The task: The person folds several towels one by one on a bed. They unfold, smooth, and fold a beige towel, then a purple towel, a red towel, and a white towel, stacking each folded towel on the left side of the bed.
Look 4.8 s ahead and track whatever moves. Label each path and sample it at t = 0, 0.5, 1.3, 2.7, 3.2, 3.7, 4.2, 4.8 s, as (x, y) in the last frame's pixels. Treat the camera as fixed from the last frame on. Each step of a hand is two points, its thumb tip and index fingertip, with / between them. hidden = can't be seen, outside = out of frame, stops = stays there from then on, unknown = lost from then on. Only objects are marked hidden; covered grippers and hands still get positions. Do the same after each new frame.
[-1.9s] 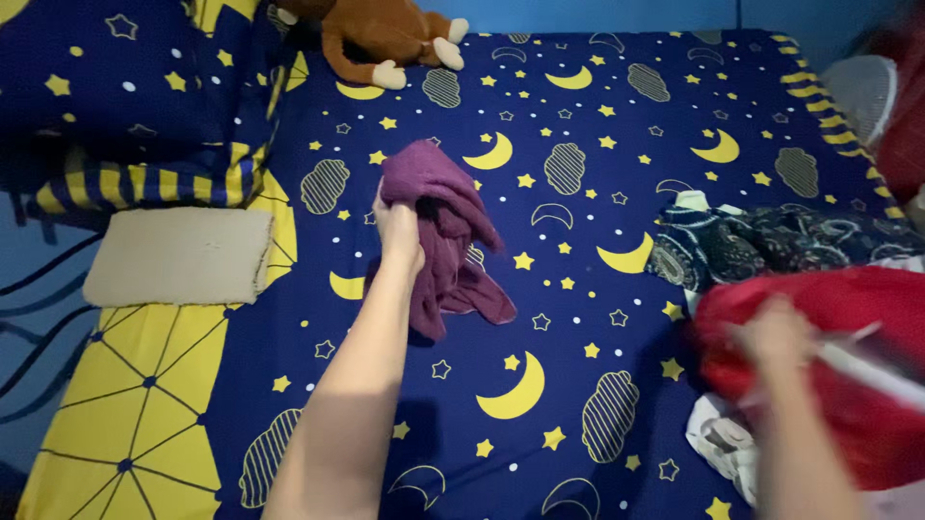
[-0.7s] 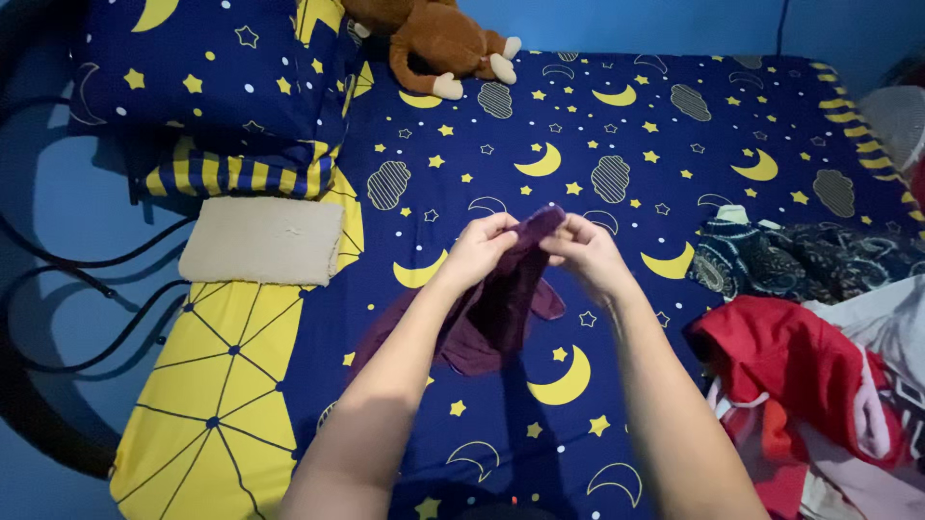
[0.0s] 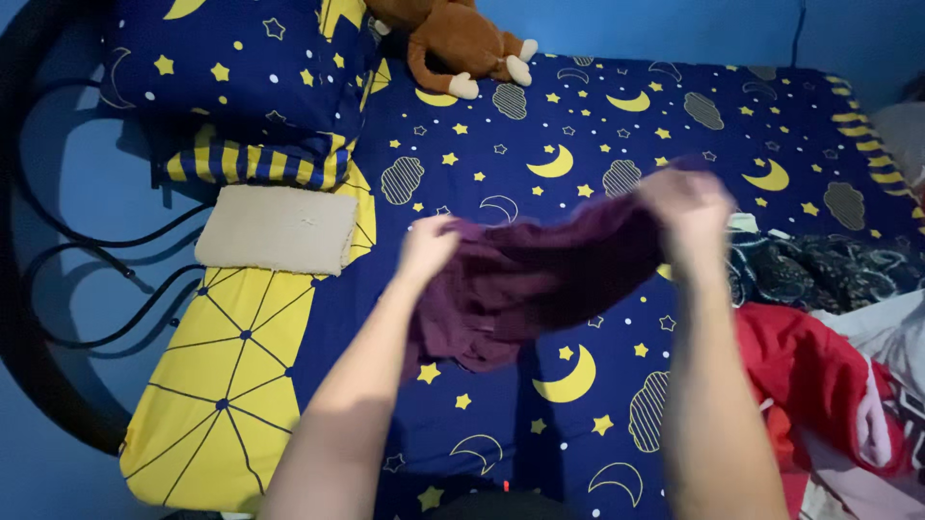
purple towel: (528, 277) (545, 256) (521, 308) (568, 262) (588, 264) (546, 311) (563, 284) (533, 303)
left hand: (459, 232)/(463, 223) (443, 238)/(446, 223) (535, 248)/(541, 234) (508, 193)/(513, 187) (477, 245)/(479, 230) (531, 253)/(527, 239) (496, 252)/(496, 233) (486, 232)/(488, 223)
right hand: (635, 187)/(633, 190) (649, 174)/(644, 163) (541, 252)/(543, 245) (619, 207)/(647, 151) (698, 151)/(699, 156) (544, 244)/(552, 243) (604, 222)/(611, 182) (580, 252)/(578, 221)

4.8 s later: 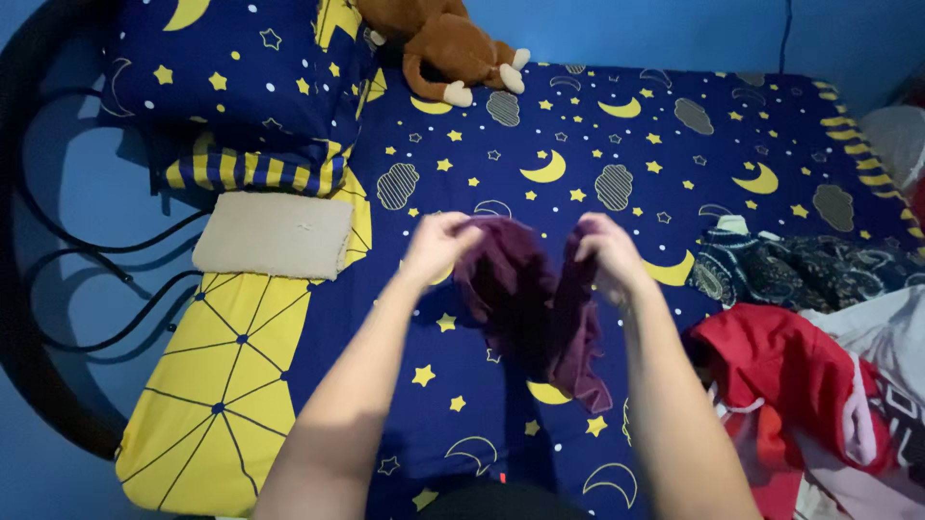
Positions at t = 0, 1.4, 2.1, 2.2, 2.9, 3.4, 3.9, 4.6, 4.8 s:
purple towel: (528, 303) (541, 322) (548, 309) (560, 300) (651, 276) (552, 261) (542, 392) (550, 64) (530, 163)
left hand: (481, 233)/(483, 225) (516, 242)/(518, 232) (527, 265)/(525, 263) (523, 281)/(524, 278) (430, 360)/(427, 356) (328, 251)/(324, 229) (327, 365)/(323, 364) (246, 37)/(245, 44) (295, 210)/(283, 206)
right hand: (573, 253)/(571, 222) (539, 249)/(531, 240) (569, 222)/(560, 216) (597, 195)/(590, 187) (860, 39)/(856, 11) (833, 138)/(824, 124) (684, 392)/(673, 387) (889, 72)/(869, 52) (774, 223)/(767, 222)

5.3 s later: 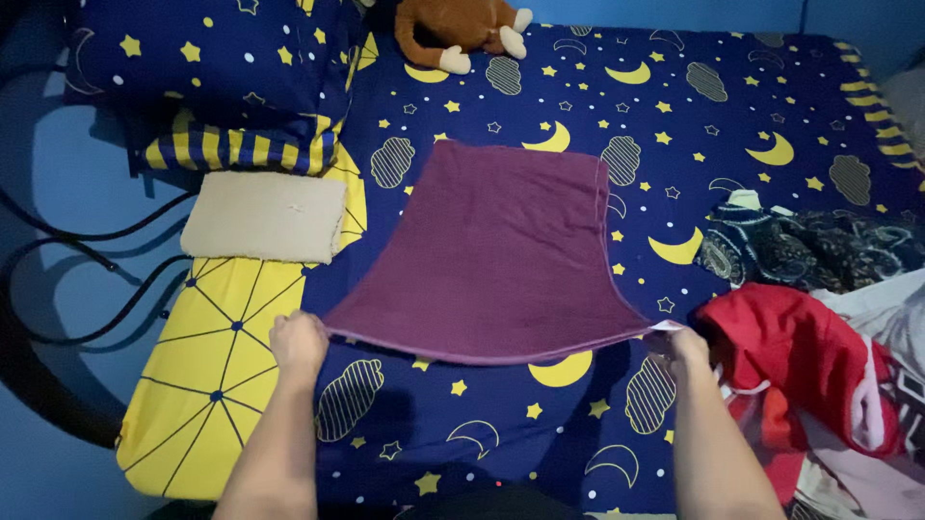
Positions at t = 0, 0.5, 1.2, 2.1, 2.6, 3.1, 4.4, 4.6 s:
purple towel: (499, 253) (515, 304) outside (499, 235) (504, 284) (508, 297) (507, 288) (506, 286)
left hand: (317, 323)/(312, 327) (351, 430)/(341, 433) outside (325, 300)/(322, 287) (292, 373)/(312, 364) (361, 331)/(361, 331) (443, 210)/(436, 208) (455, 199)/(452, 203)
right hand: (664, 323)/(655, 318) (690, 358)/(677, 356) outside (672, 299)/(663, 294) (754, 385)/(739, 374) (677, 335)/(675, 338) (559, 243)/(575, 217) (547, 250)/(566, 218)

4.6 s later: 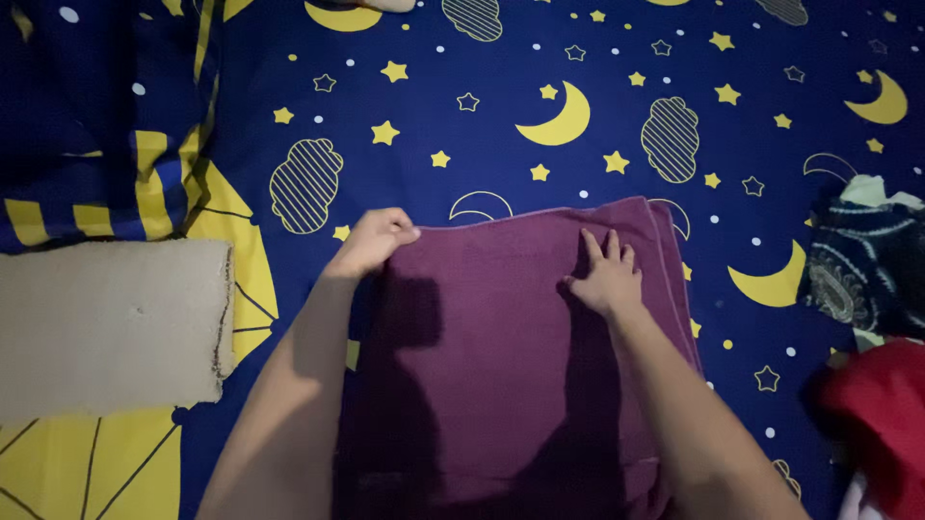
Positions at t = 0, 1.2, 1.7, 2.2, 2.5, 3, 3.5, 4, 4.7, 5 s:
purple towel: (513, 361) (505, 368) (475, 376) (474, 376) (474, 383) (506, 404) (501, 393) (497, 414) (499, 362) (499, 340)
left hand: (416, 234)/(412, 237) (322, 323)/(329, 302) (300, 293)/(298, 284) (269, 289)/(236, 271) (276, 287)/(244, 272) (374, 411)/(350, 382) (406, 512)/(386, 473) (390, 519)/(364, 480) (261, 324)/(248, 317) (259, 288)/(250, 284)
right hand: (563, 289)/(586, 235) (567, 291)/(594, 233) (596, 252)/(607, 226) (650, 209)/(663, 209) (652, 218)/(663, 217) (702, 324)/(708, 309) (650, 427)/(681, 405) (710, 426)/(719, 416) (721, 255)/(730, 256) (701, 211)/(712, 217)

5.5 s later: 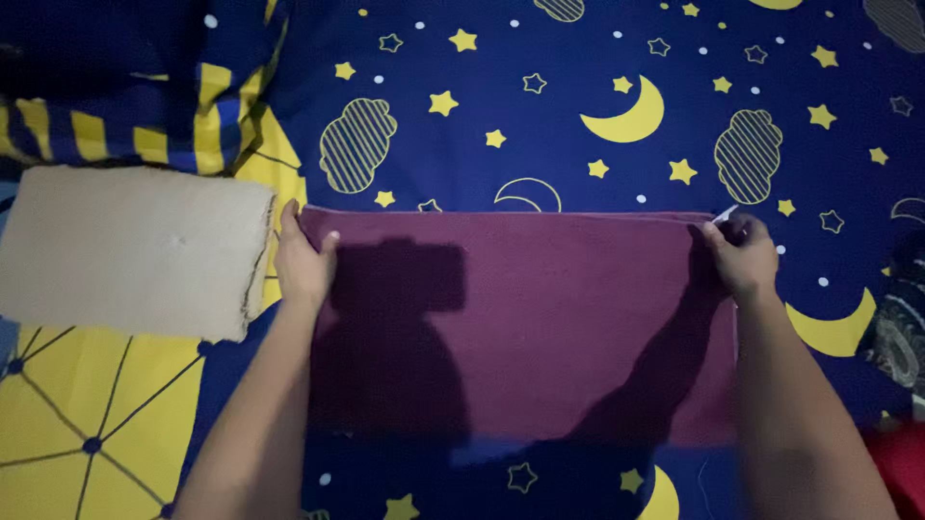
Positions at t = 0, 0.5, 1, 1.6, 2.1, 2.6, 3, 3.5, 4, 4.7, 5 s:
purple towel: (520, 325) (528, 316) (529, 311) (607, 361) (742, 378) (609, 344) outside (553, 324) (543, 370) (543, 314) (541, 304)
left hand: (334, 234)/(289, 199) (371, 388)/(348, 368) (345, 391)/(329, 401) (409, 390)/(398, 347) outside/(465, 476) unknown
right hand: (709, 227)/(739, 221) (526, 377)/(535, 342) (431, 449)/(433, 376) (493, 398)/(488, 374) outside outside unknown

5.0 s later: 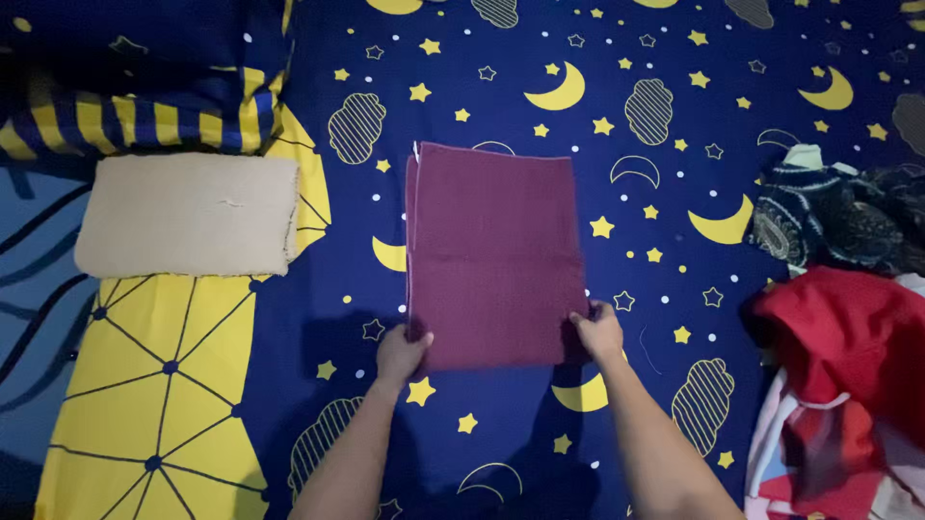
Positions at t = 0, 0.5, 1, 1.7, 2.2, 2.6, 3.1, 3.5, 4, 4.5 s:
purple towel: (494, 260) (494, 267) (491, 303) (496, 267) (497, 256) (498, 248) (325, 242) (189, 203) (197, 208) (198, 218)
left hand: (430, 335)/(418, 331) (434, 398)/(435, 341) (422, 402)/(424, 378) (432, 248)/(425, 242) (430, 249)/(407, 228) (436, 275)/(427, 273) (243, 238)/(228, 227) (120, 228)/(78, 226) (143, 244)/(103, 224) (195, 257)/(153, 246)
right hand: (572, 316)/(595, 305) (567, 342)/(577, 350) (564, 404)/(569, 374) (587, 253)/(582, 255) (561, 253)/(582, 237) (547, 264)/(550, 264) (375, 240)/(381, 221) (285, 227)/(315, 216) (296, 241)/(314, 215) (322, 262)/(341, 238)

